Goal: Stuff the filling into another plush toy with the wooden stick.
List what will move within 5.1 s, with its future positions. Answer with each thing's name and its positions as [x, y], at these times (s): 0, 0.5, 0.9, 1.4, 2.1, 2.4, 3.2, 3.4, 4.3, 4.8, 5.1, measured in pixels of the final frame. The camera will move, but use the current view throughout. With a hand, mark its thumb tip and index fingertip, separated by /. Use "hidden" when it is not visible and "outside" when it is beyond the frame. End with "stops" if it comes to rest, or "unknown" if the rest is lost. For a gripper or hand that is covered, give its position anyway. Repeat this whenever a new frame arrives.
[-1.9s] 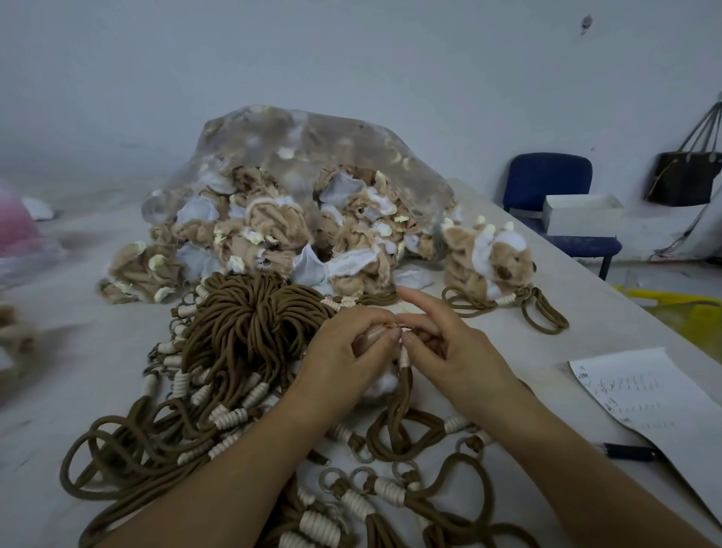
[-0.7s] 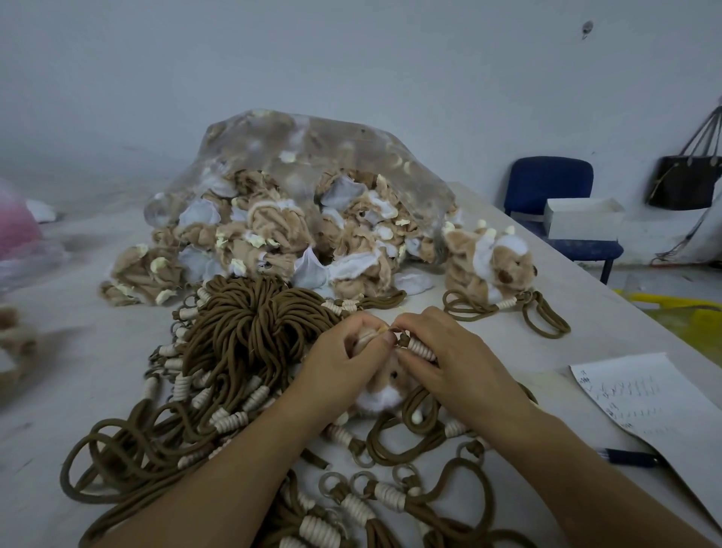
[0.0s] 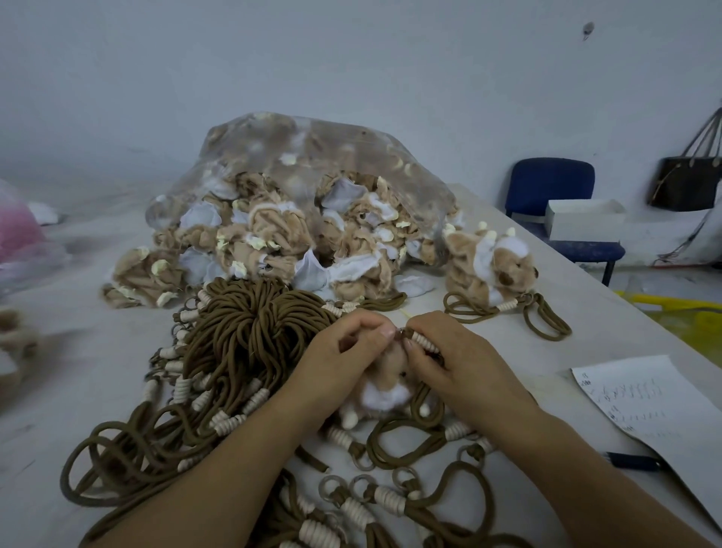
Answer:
tan and white plush toy: [384, 379] [384, 380] [383, 379] [373, 371] [386, 369] [388, 368] [396, 368] [398, 367] [410, 372] stops
brown cord lanyard with metal ring: [432, 373] [431, 371] [438, 349] hidden hidden hidden hidden hidden [403, 325] [397, 331] [397, 328]
left hand: [388, 327]/[401, 334] [392, 342]/[394, 345] [387, 329]/[390, 338] [378, 311]/[378, 320] [380, 321]/[387, 317] [378, 317]/[383, 314] [393, 320]/[391, 314] [392, 326]/[391, 320] [401, 343]/[412, 297] [394, 333]/[403, 317] [398, 335]/[407, 306]
right hand: [404, 339]/[401, 334] [402, 340]/[399, 336] [408, 327]/[412, 327] [393, 352]/[393, 345] [410, 333]/[389, 326] [414, 327]/[393, 326] [405, 331]/[394, 321] [404, 335]/[397, 325] [405, 335]/[414, 343] [404, 336]/[408, 338] [405, 331]/[403, 336]

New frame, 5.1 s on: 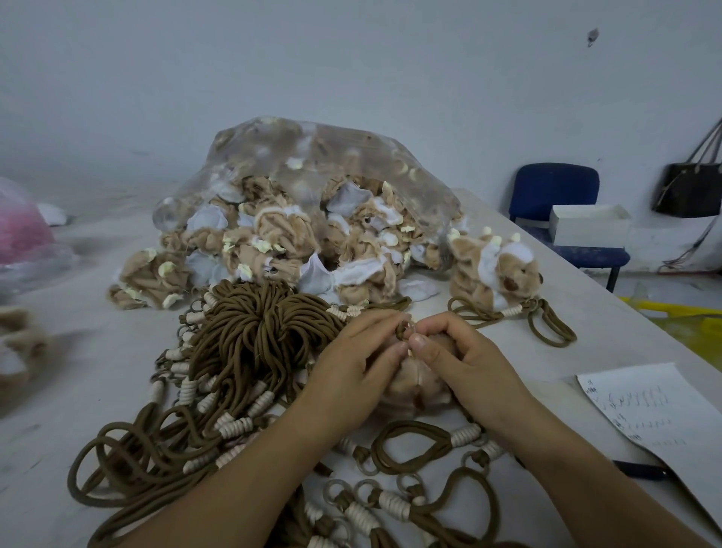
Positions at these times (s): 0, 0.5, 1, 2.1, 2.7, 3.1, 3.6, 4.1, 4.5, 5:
brown cord lanyard with metal ring: [403, 332] [394, 347] [385, 362] [383, 361] [386, 361] [384, 362] [380, 357] [376, 351] [380, 355] [386, 357]
left hand: [403, 340]/[412, 311] [409, 341]/[419, 318] [411, 354]/[420, 322] [410, 348]/[412, 319] [416, 351]/[417, 329] [410, 354]/[412, 346] [404, 349]/[409, 341] [396, 342]/[403, 339] [404, 347]/[408, 343] [408, 352]/[412, 342]
right hand: [411, 335]/[408, 341] [413, 340]/[398, 341] [413, 332]/[408, 351] [412, 335]/[410, 354] [415, 324]/[409, 352] [414, 335]/[401, 354] [425, 341]/[407, 344] [409, 349]/[408, 345] stops

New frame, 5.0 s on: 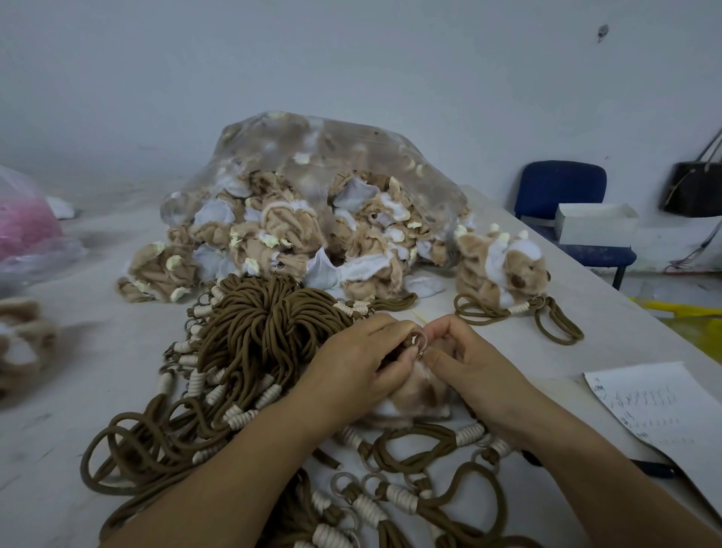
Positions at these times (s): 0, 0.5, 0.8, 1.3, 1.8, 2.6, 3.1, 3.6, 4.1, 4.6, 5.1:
tan and white plush toy: [421, 384] [425, 358] stops
brown cord lanyard with metal ring: [394, 353] [367, 333] [372, 336] [377, 342] stops
left hand: [416, 347]/[420, 338] [388, 319]/[401, 327] [396, 326]/[408, 324] [399, 331]/[403, 328] [401, 333]/[410, 308] [399, 330]/[411, 310] [400, 333]/[416, 312] [404, 334]/[423, 319] [403, 334]/[418, 316] [406, 334]/[423, 319] [404, 335]/[417, 313]
right hand: [415, 345]/[416, 344] [437, 342]/[430, 314] [404, 358]/[400, 334] [413, 345]/[407, 334] [412, 345]/[410, 338] [415, 348]/[411, 339] [412, 348]/[409, 341] [416, 342]/[415, 337] [419, 342]/[418, 338] [411, 347]/[414, 343] [410, 349]/[413, 343]

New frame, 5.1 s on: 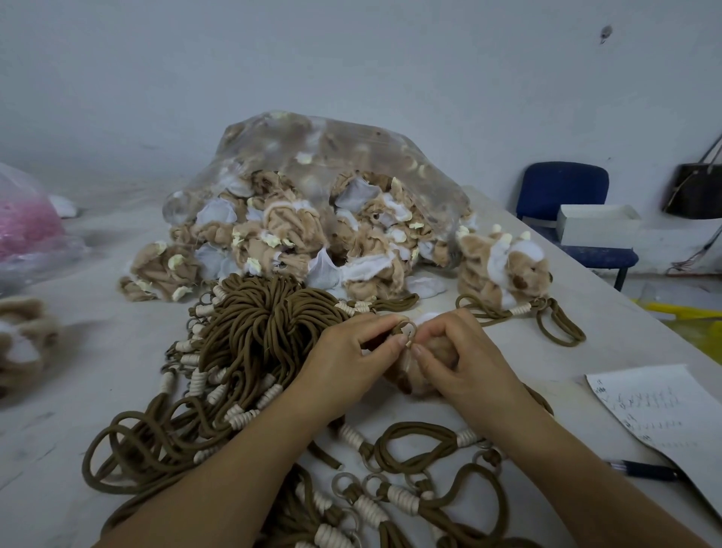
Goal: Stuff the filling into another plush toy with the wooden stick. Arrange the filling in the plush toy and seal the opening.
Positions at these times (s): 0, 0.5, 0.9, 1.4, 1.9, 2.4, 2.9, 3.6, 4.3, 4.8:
tan and white plush toy: [426, 360] [428, 358] [436, 354] [435, 348] [511, 305] [542, 314] [549, 315] stops
brown cord lanyard with metal ring: [377, 342] [377, 344] [377, 346] [381, 362] [530, 248] [539, 261] stops
tan and white plush toy: [373, 276] [373, 276] [373, 276] [373, 276] [373, 276] [373, 276] [375, 270] [453, 269] [415, 347] [426, 343]
left hand: [406, 335]/[419, 313] [407, 337]/[418, 320] [406, 342]/[422, 326] [394, 321]/[413, 334] [382, 320]/[399, 312] [387, 327]/[404, 323] [398, 292]/[395, 277] [463, 294]/[472, 270] [388, 309]/[402, 302] [406, 338]/[418, 335]
right hand: [411, 349]/[415, 343] [415, 344]/[422, 340] [424, 336]/[432, 332] [426, 344]/[421, 323] [546, 291]/[544, 298] [499, 318]/[498, 309] [472, 325]/[470, 313] [476, 293]/[428, 304] [424, 329]/[413, 321] [444, 311]/[443, 316]

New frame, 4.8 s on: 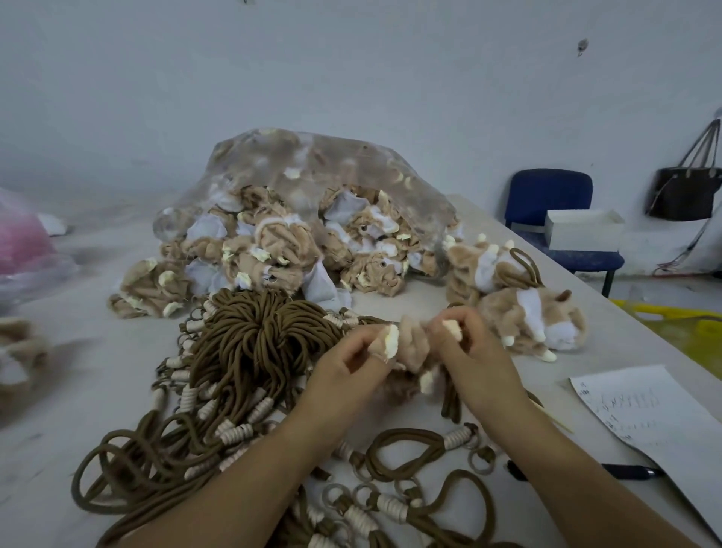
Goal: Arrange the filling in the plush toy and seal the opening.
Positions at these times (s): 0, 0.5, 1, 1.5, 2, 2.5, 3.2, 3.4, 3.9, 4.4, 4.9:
tan and white plush toy: [411, 353] [394, 359] [394, 336] [393, 346] [392, 351] [393, 348] [398, 362] [402, 363] [404, 358] [401, 350] [386, 364]
left hand: [393, 348]/[404, 345] [403, 342]/[392, 366] [404, 351]/[390, 355] [390, 337]/[398, 343] [382, 326]/[394, 349] [394, 344]/[363, 352] [394, 355]/[408, 350] [390, 342]/[403, 344] [383, 326]/[389, 295] [399, 365]/[412, 302] [391, 368]/[385, 358]
right hand: [429, 320]/[429, 325] [397, 345]/[396, 336] [409, 343]/[420, 343] [407, 342]/[414, 344] [399, 357]/[410, 351] [409, 356]/[409, 351] [422, 351]/[419, 346] [429, 344]/[428, 343] [426, 335]/[422, 313] [397, 354]/[408, 369] [390, 368]/[413, 386]

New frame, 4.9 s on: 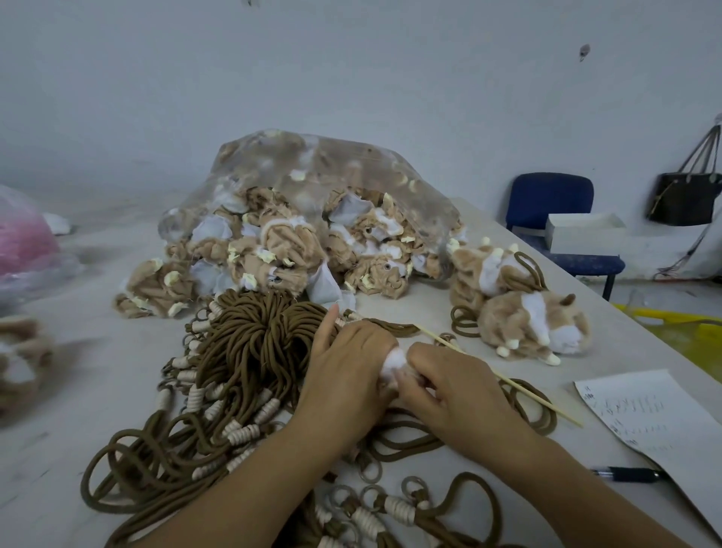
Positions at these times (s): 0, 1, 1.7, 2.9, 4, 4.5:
tan and white plush toy: [394, 366] [402, 377] [426, 363] [431, 364] [419, 361] [422, 375]
left hand: [397, 370]/[391, 360] [383, 384]/[377, 364] [398, 350]/[406, 333] [397, 362]/[397, 346] [403, 353]/[400, 323] [398, 353]/[410, 345]
right hand: [397, 370]/[421, 388] [412, 335]/[429, 384] [435, 316]/[409, 340] [463, 313]/[445, 348] [415, 334]/[429, 329] [417, 333]/[420, 344]

